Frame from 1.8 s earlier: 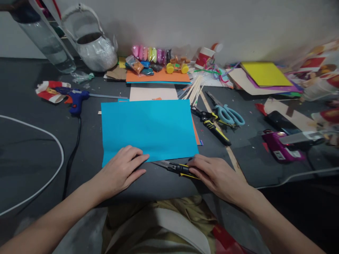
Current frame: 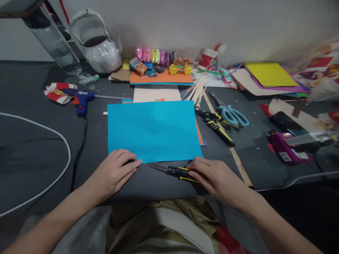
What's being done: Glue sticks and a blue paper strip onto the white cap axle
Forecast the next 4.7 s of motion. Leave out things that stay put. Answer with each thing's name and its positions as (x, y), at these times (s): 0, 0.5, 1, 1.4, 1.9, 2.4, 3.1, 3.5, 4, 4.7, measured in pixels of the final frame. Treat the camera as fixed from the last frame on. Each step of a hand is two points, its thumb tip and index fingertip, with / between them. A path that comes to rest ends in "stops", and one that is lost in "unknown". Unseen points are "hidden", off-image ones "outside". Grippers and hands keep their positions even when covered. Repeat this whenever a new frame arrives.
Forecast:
yellow and black utility knife: (188, 174) (227, 151) (224, 151) (223, 149) stops
left hand: (133, 168)/(142, 162) (157, 167)/(162, 155) (182, 163)/(181, 156) (185, 160)/(183, 160) (185, 164)/(188, 157) (192, 162)/(193, 160) (166, 162)/(168, 164) (154, 163)/(157, 164) (144, 161)/(146, 163) (139, 162)/(142, 161)
right hand: (190, 171)/(189, 174) (230, 150)/(227, 150) (230, 150)/(227, 150) (230, 149)/(229, 148) (204, 159)/(202, 154) (202, 161)/(205, 168) (186, 157)/(180, 159) (175, 161)/(171, 158) (170, 156)/(170, 159) (168, 156)/(170, 159)

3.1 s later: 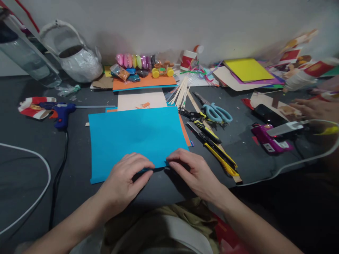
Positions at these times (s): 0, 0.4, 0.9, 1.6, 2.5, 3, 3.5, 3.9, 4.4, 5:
left hand: (150, 169)/(153, 171) (139, 171)/(143, 172) (130, 170)/(133, 171) (124, 173)/(127, 170) (124, 182)/(132, 173) (125, 181)/(132, 172) (124, 182)/(131, 174) (123, 182)/(132, 171) (126, 180)/(133, 171) (127, 181)/(133, 171)
right hand: (170, 162)/(166, 164) (161, 166)/(157, 164) (156, 162)/(157, 165) (154, 161)/(157, 164) (154, 161)/(157, 165) (154, 161)/(157, 164) (154, 161)/(157, 164) (154, 161)/(157, 164) (157, 160)/(158, 162) (163, 179)/(161, 164)

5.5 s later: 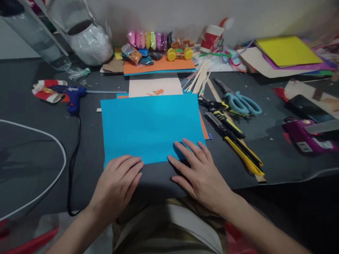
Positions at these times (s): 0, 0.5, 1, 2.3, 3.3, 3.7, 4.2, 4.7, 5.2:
yellow and black utility knife: (234, 142) (234, 142) (234, 142) (234, 142) (259, 153) (214, 209) (209, 206) (214, 199) (249, 155)
left hand: (138, 172)/(145, 164) (138, 172)/(145, 161) (139, 171)/(147, 161) (140, 174)/(147, 163) (165, 161)/(170, 153) (166, 160)/(171, 154) (162, 166)/(167, 162) (162, 167)/(167, 162) (164, 163)/(168, 155)
right hand: (172, 175)/(167, 159) (173, 175)/(168, 159) (172, 175)/(167, 159) (174, 176)/(173, 156) (259, 162)/(252, 151) (224, 211)/(221, 234) (215, 204)/(211, 226) (223, 204)/(215, 221) (251, 163)/(246, 152)

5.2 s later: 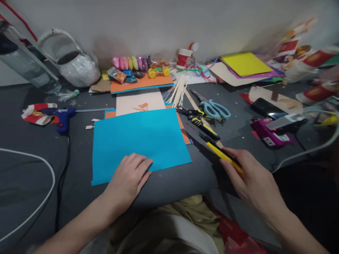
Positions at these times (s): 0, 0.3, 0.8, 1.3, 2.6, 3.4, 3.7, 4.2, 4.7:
large blue paper sheet: (140, 143) (140, 146) (144, 160) (155, 178) (138, 196) (151, 155) stops
yellow and black utility knife: (221, 154) (210, 139) stops
narrow blue paper strip: (154, 168) (153, 170) (149, 177) (110, 177) (124, 127) (124, 142) (137, 140) (135, 127) (127, 132)
pale pink paper sheet: (140, 102) (140, 102) (140, 102) (140, 102) (142, 110) (144, 117) stops
left hand: (151, 170)/(154, 162) (151, 171)/(155, 170) (143, 177)/(148, 179) (114, 184)/(115, 172) (119, 130)/(119, 130) (125, 145)/(122, 143) (138, 142)/(139, 146) (131, 128)/(131, 133) (133, 127)/(137, 133)
right hand: (222, 160)/(220, 151) (217, 147)/(219, 138) (174, 182)/(168, 155) (185, 207)/(170, 194) (180, 227)/(161, 207) (171, 172)/(163, 162) (162, 151)/(157, 141) (146, 124)/(149, 131) (136, 124)/(141, 134)

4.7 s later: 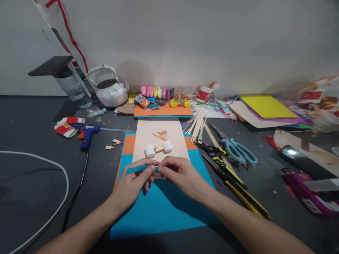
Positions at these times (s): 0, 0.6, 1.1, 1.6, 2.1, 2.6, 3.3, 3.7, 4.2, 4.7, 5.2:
narrow blue paper strip: (148, 168) (144, 163) (150, 169) (157, 155) (153, 161) (154, 163) (155, 162) (155, 163) (162, 173) (164, 177) (162, 178)
white cap axle with wooden sticks: (159, 150) (158, 158) (156, 171) (154, 171) (154, 172) (155, 172) (154, 171) (154, 171) (154, 171) (156, 174) (156, 174)
left hand: (157, 164)/(157, 168) (155, 169)/(147, 177) (156, 173)/(149, 183) (154, 172)/(153, 178) (155, 172)/(155, 182) (155, 173)/(156, 180) (154, 174)/(154, 179) (155, 173)/(153, 183) (155, 171)/(153, 179) (155, 174)/(155, 177) (157, 175)/(156, 177)
right hand: (160, 163)/(163, 173) (164, 166)/(167, 161) (158, 176)/(159, 181) (159, 165)/(163, 169) (156, 168)/(162, 172) (156, 167)/(161, 172) (156, 168)/(160, 174) (156, 169)/(157, 175) (154, 171)/(157, 174) (155, 172)/(159, 177) (155, 172)/(162, 180)

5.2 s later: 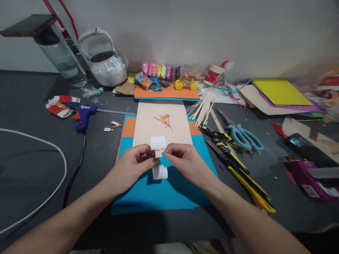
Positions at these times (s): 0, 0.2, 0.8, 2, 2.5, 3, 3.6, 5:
narrow blue paper strip: (165, 161) (167, 158) (164, 158) (165, 158) (165, 160) (156, 161) (160, 166) (162, 159)
right hand: (158, 154)/(165, 163) (161, 155)/(167, 161) (161, 154)/(168, 160) (164, 154)/(170, 163) (165, 152)/(168, 150) (165, 156)/(161, 148) (166, 159)/(159, 160) (170, 154)/(159, 150)

